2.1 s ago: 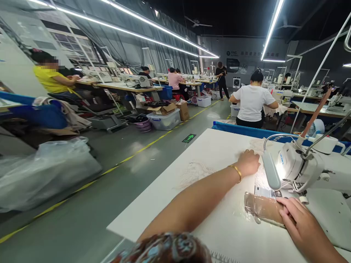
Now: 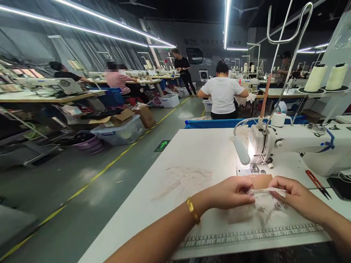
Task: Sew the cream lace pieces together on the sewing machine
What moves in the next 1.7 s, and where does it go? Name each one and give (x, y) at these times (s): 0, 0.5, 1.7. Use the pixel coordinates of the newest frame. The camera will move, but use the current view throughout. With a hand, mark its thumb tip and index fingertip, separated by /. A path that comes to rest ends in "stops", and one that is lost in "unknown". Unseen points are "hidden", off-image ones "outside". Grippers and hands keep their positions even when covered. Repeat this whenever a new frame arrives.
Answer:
cream lace piece: (265, 203) (260, 185) (246, 193)
left hand: (257, 202)/(245, 199) (246, 180)/(245, 178) (242, 180)/(250, 181)
right hand: (270, 189)/(273, 196) (266, 172)/(272, 177) (254, 208)/(254, 216)

